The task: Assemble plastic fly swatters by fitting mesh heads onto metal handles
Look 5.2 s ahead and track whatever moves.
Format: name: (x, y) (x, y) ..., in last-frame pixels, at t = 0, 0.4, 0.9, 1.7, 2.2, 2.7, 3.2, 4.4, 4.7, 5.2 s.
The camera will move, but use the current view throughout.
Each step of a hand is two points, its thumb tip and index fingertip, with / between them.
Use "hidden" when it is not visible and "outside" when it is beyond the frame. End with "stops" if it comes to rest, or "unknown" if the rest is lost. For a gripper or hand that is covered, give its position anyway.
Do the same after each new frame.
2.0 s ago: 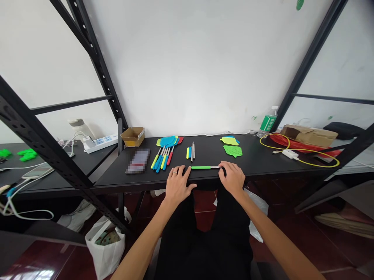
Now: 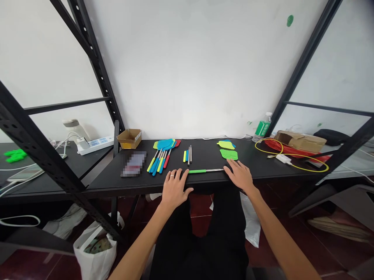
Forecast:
green mesh swatter head: (229, 154) (225, 161) (230, 163) (234, 168) (236, 172) (236, 172) (235, 170) (235, 172) stops
right hand: (226, 167)/(227, 160) (233, 168)/(225, 164) (232, 168)/(228, 166) (232, 171)/(233, 167) (233, 170)/(237, 165) (232, 168)/(237, 165) (229, 174)/(235, 164) (229, 173)/(232, 167) (228, 173)/(232, 167) (226, 168)/(225, 164)

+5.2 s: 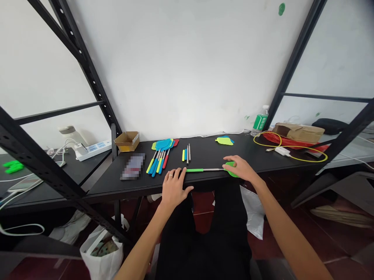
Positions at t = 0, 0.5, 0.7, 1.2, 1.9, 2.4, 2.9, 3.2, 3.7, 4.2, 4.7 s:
green mesh swatter head: (233, 169) (238, 169) (238, 169) (238, 168) (235, 166) (233, 166) (231, 166) (232, 165) (228, 163) stops
left hand: (191, 185)/(187, 168) (191, 185)/(187, 169) (191, 185)/(187, 169) (191, 185)/(187, 169) (192, 186)/(186, 168) (192, 185)/(186, 168) (192, 185)/(186, 168) (192, 185)/(185, 167) (192, 182)/(185, 169) (187, 178)/(186, 179) (185, 176)/(186, 181)
right hand: (225, 165)/(224, 160) (246, 158)/(245, 157) (243, 158)/(242, 157) (241, 158)/(241, 156) (238, 157)/(238, 156) (236, 157)/(235, 158) (234, 157)/(233, 158) (236, 155)/(235, 156) (235, 152)/(233, 154) (236, 153)/(233, 154) (233, 155)/(228, 157)

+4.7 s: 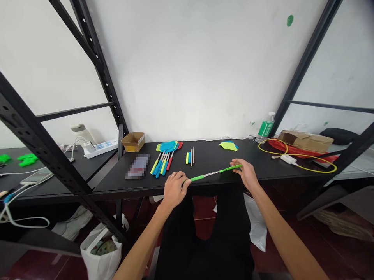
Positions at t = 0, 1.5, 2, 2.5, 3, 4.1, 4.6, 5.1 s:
green mesh swatter head: (232, 167) (226, 164) (225, 164) (224, 162) (224, 163) stops
right hand: (237, 160)/(233, 162) (225, 168)/(227, 168) (224, 167)/(232, 174) (224, 166)/(230, 172) (230, 169)/(230, 172) (228, 166)/(233, 173) (231, 168)/(233, 172) (231, 169)/(232, 171)

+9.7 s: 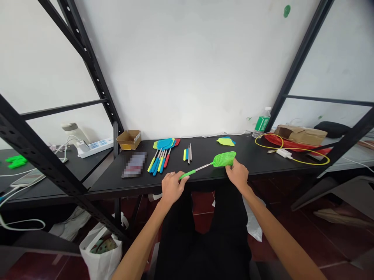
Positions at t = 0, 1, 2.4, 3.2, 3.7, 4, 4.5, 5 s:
metal swatter handle with green grip: (196, 170) (192, 171) (187, 167) (187, 167) (189, 172) (187, 168) (171, 153) (156, 155)
green mesh swatter head: (224, 159) (220, 162) (216, 161) (216, 157) (221, 170) (217, 161) (190, 129) (163, 141)
left hand: (187, 175)/(185, 178) (184, 172)/(183, 175) (178, 168)/(178, 169) (174, 164)/(173, 181) (177, 166)/(176, 181) (175, 165)/(177, 174) (163, 161)/(165, 157) (156, 164)/(157, 158)
right hand: (229, 166)/(229, 165) (225, 159)/(227, 169) (227, 158)/(222, 160) stops

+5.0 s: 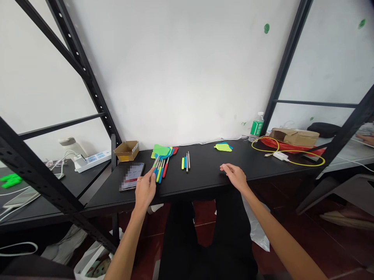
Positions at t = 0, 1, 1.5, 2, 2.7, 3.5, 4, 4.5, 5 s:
left hand: (155, 174)/(155, 168) (166, 179)/(167, 172) (181, 186)/(181, 175) (189, 181)/(181, 169) (186, 164)/(185, 158) (187, 153)/(186, 156) (188, 153)/(185, 157) (189, 146)/(190, 144) (222, 182)/(233, 182)
right hand: (223, 165)/(220, 168) (221, 167)/(220, 171) (215, 176)/(214, 168) (197, 180)/(198, 168) (188, 168)/(186, 158) (188, 156)/(187, 155) (188, 156)/(189, 155) unknown

